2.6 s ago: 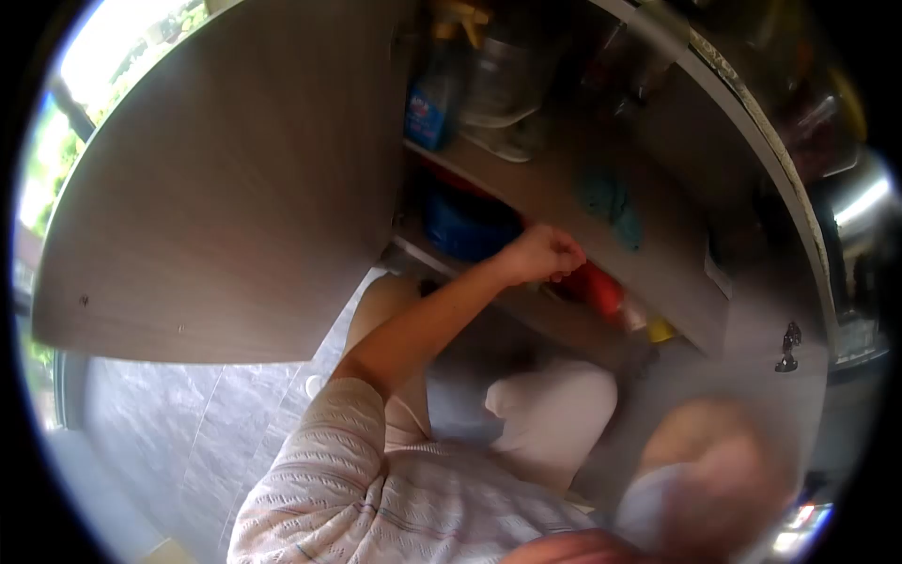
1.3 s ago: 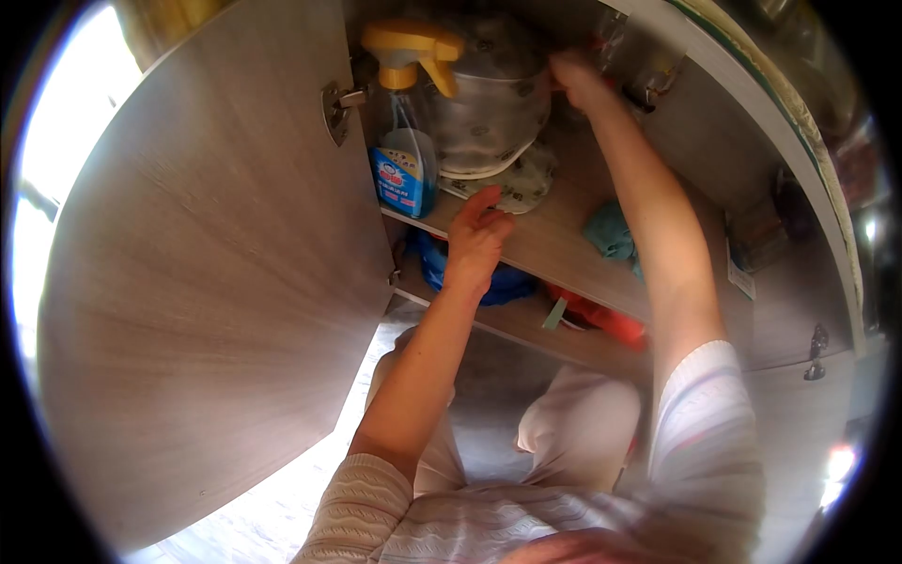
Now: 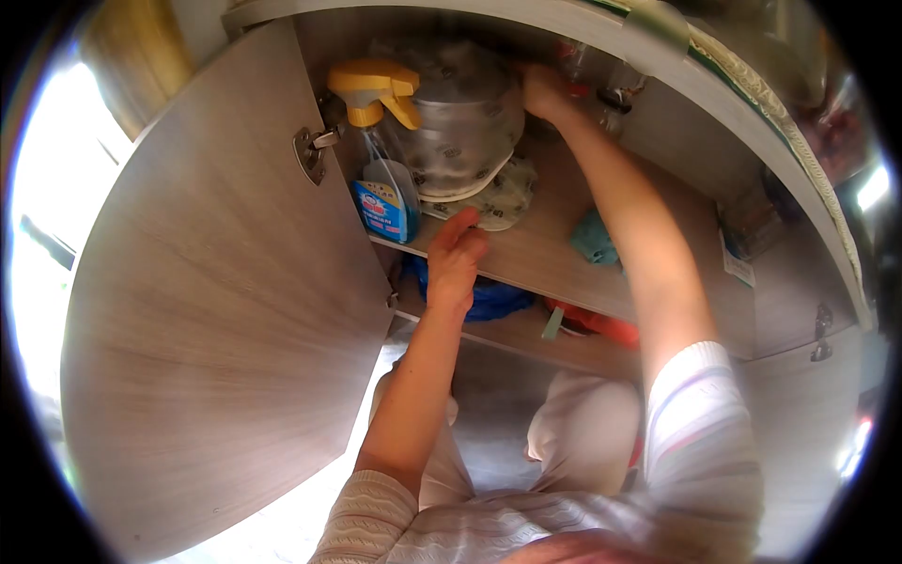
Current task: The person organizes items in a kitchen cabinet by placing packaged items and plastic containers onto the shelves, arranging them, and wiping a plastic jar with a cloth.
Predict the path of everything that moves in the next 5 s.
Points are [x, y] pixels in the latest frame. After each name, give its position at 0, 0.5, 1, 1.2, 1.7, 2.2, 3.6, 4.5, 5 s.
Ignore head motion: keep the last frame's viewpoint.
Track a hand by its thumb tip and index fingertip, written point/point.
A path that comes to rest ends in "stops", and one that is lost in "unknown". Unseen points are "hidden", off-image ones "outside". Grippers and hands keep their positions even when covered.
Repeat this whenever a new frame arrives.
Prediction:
spray bottle with yellow trigger and blue label: [383, 172] [383, 172] [383, 172] [383, 172] [383, 172] [383, 172] [521, 215] [432, 189] [433, 194]
metal pot covered in a printed plastic bag: [459, 127] [460, 125] [463, 122] [463, 124] [460, 123] [460, 125] [408, 150] [468, 118] [464, 133]
left hand: [484, 239]/[474, 211] [483, 235]/[473, 212] [481, 240]/[473, 211] [484, 236]/[475, 212] [476, 231]/[465, 210] [471, 216]/[432, 186] [515, 274]/[473, 209] [451, 226]/[434, 184] [454, 228]/[432, 185]
right hand: [515, 85]/[504, 65] [503, 83]/[494, 63] [518, 94]/[516, 73] [515, 94]/[516, 72] [500, 56]/[500, 62] [494, 59]/[483, 68] [557, 153]/[538, 135] [510, 74]/[493, 92] [500, 70]/[494, 90]

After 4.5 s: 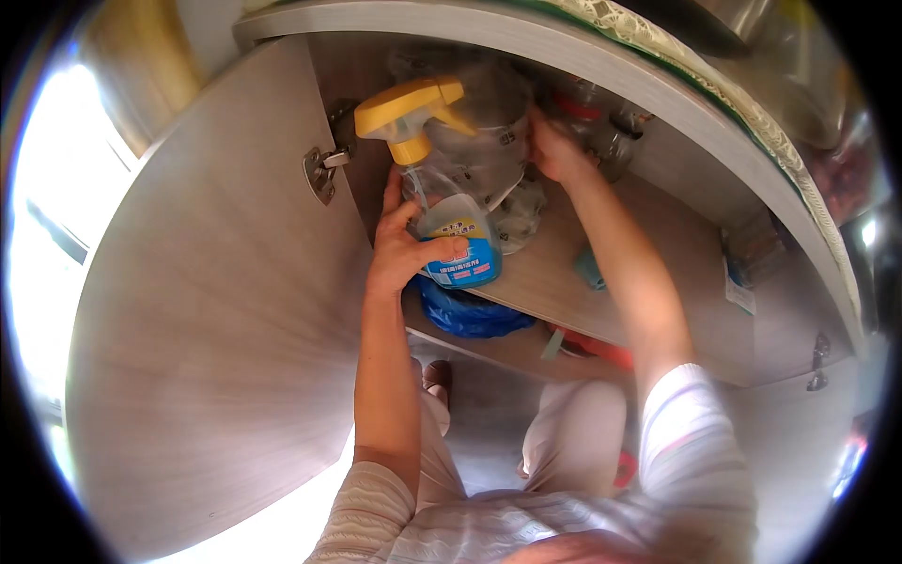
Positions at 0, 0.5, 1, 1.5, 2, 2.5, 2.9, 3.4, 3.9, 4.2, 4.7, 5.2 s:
spray bottle with yellow trigger and blue label: [443, 209] [443, 214] [442, 219] [438, 220] [433, 217] [432, 213] [437, 206] [445, 206] [453, 217] [454, 221] [481, 228] [516, 237]
left hand: [461, 251]/[446, 206] [464, 253]/[444, 207] [463, 257]/[442, 210] [459, 260]/[438, 213] [455, 255]/[437, 218] [452, 247]/[434, 211] [453, 239]/[433, 208] [458, 234]/[444, 203] [463, 242]/[448, 212] [463, 248]/[447, 216] [478, 258]/[462, 218] [497, 269]/[481, 228]
right hand: [528, 96]/[509, 114] [518, 92]/[510, 111] [456, 77]/[462, 52] [458, 72]/[468, 52] [496, 51]/[516, 37] [497, 67]/[508, 53] [550, 106]/[543, 111] [527, 162]/[524, 160] [561, 124]/[556, 130] [539, 106]/[535, 113] [531, 86]/[523, 86] [515, 73]/[515, 72]

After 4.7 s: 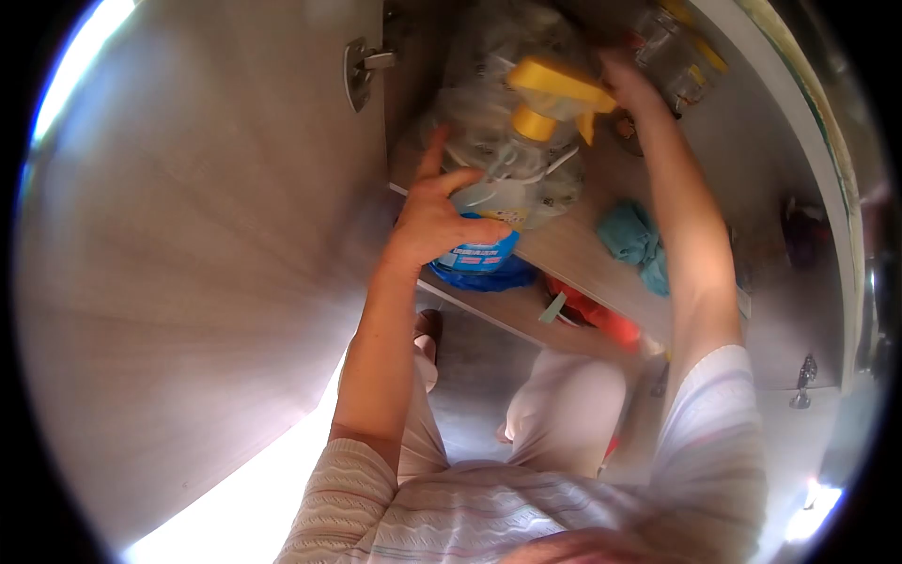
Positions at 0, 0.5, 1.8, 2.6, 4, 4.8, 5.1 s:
spray bottle with yellow trigger and blue label: [500, 188] [533, 205] [515, 223] [507, 233] [483, 245] stops
metal pot covered in a printed plastic bag: [510, 93] [507, 93] [506, 103] [504, 105] [521, 76] [519, 68] [513, 116]
left hand: [499, 233]/[484, 180] [519, 248]/[506, 196] [505, 265]/[490, 211] [496, 275]/[477, 219] [490, 288]/[481, 233] [488, 283]/[477, 224] [488, 291]/[475, 230]
right hand: [584, 38]/[572, 35] [568, 19]/[566, 18] [560, 233]/[579, 156] [577, 174]/[594, 154] [584, 163]/[607, 130] [540, 159]/[549, 92] [555, 256]/[557, 192]

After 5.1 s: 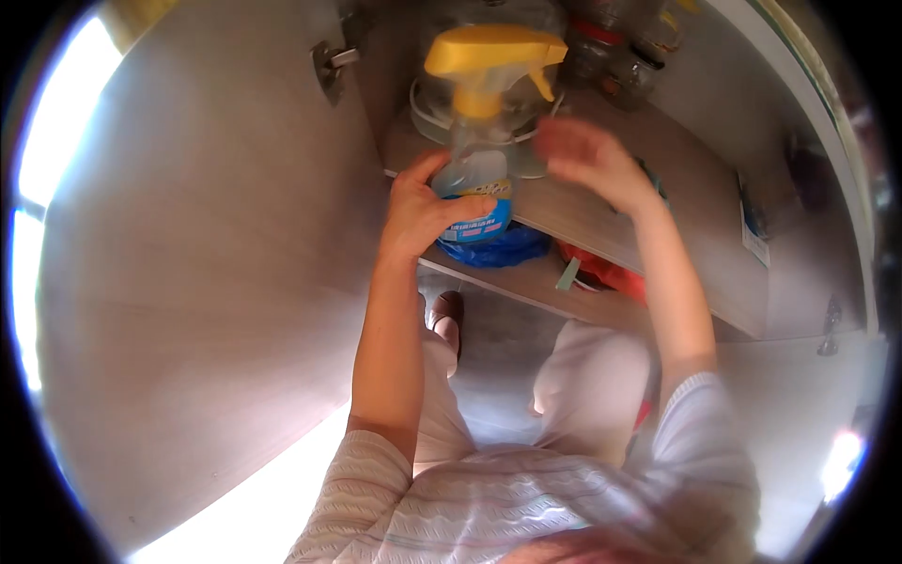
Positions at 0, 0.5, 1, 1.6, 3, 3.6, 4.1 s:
spray bottle with yellow trigger and blue label: [475, 166] [474, 124] [407, 108] stops
left hand: [491, 209]/[474, 162] [446, 171]/[406, 131] [423, 180]/[404, 156] [427, 178]/[402, 152] [476, 192]/[473, 174] [524, 181]/[523, 159] [527, 172]/[526, 166]
right hand: [547, 173]/[541, 126] [477, 185]/[485, 155] [410, 153]/[444, 131] [467, 165]/[481, 154] [551, 134]/[554, 128] [558, 155]/[564, 155] [567, 124]/[571, 129]

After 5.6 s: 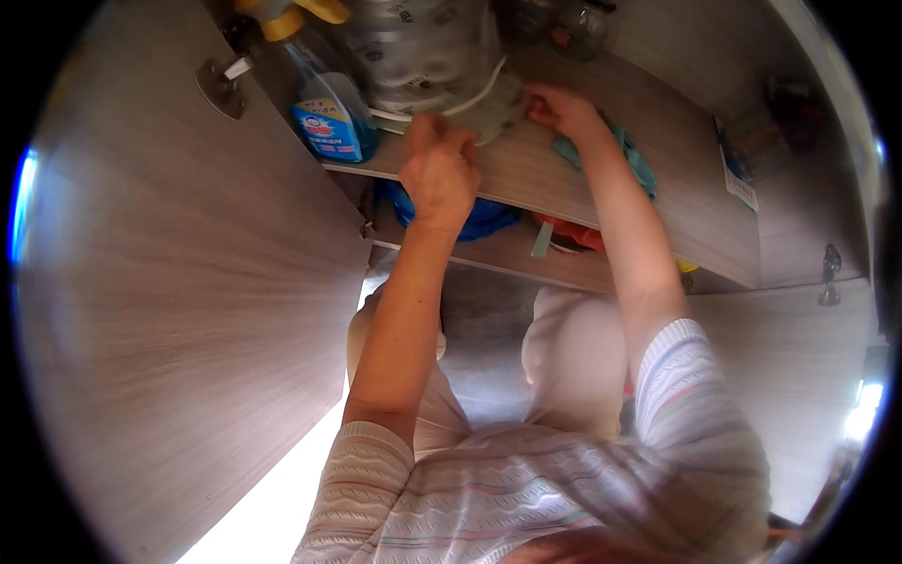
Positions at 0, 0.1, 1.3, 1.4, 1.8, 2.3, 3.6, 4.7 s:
left hand: [467, 145]/[471, 137] [465, 147]/[470, 138] [459, 156]/[466, 145] [461, 152]/[463, 143] [460, 142]/[456, 138] [490, 158]/[492, 143] [477, 163]/[485, 148] [401, 149]/[395, 156]
right hand: [523, 84]/[528, 89] [520, 82]/[526, 85] [522, 87]/[521, 90] [523, 91]/[521, 97] [539, 86]/[527, 89] [529, 127]/[517, 130] [514, 83]/[506, 72] [506, 101]/[516, 86]

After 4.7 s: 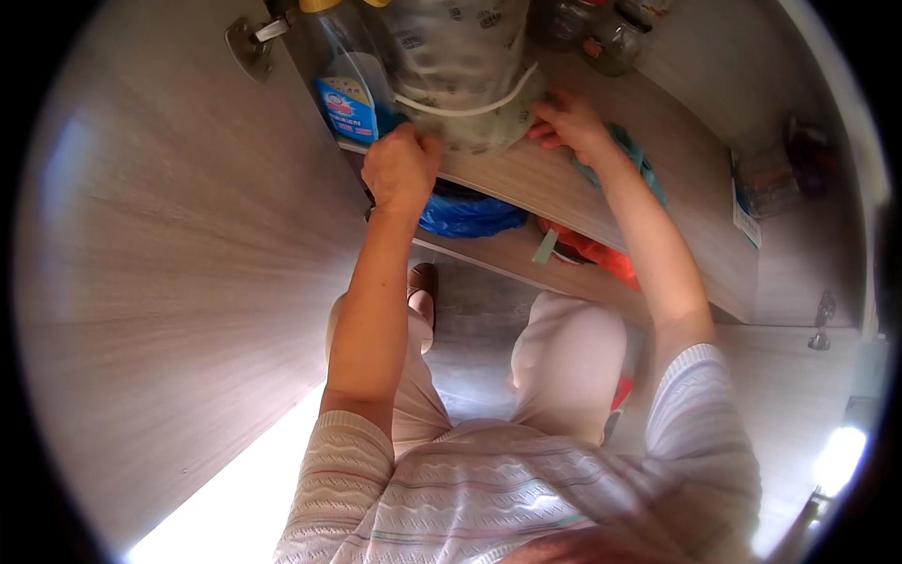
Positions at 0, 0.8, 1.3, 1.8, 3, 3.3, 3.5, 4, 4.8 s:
metal pot covered in a printed plastic bag: [458, 54] [469, 51] [573, 161] stops
teal cleaning cloth: [629, 155] [629, 155] [624, 151] [710, 252] [617, 214] stops
left hand: [423, 139]/[415, 145] [481, 154]/[479, 145] [474, 163]/[473, 153] [552, 200]/[549, 190] [625, 199]/[610, 158] [600, 213]/[591, 169] [570, 209]/[566, 170] [517, 270]/[518, 235] [347, 371]/[338, 351]
right hand: [534, 106]/[544, 92] [532, 107]/[538, 100] [599, 157]/[605, 132] [689, 247]/[693, 232] [525, 537]/[523, 534] [519, 527]/[516, 524] [496, 530]/[493, 528] [527, 510]/[523, 506] [533, 487]/[529, 485]

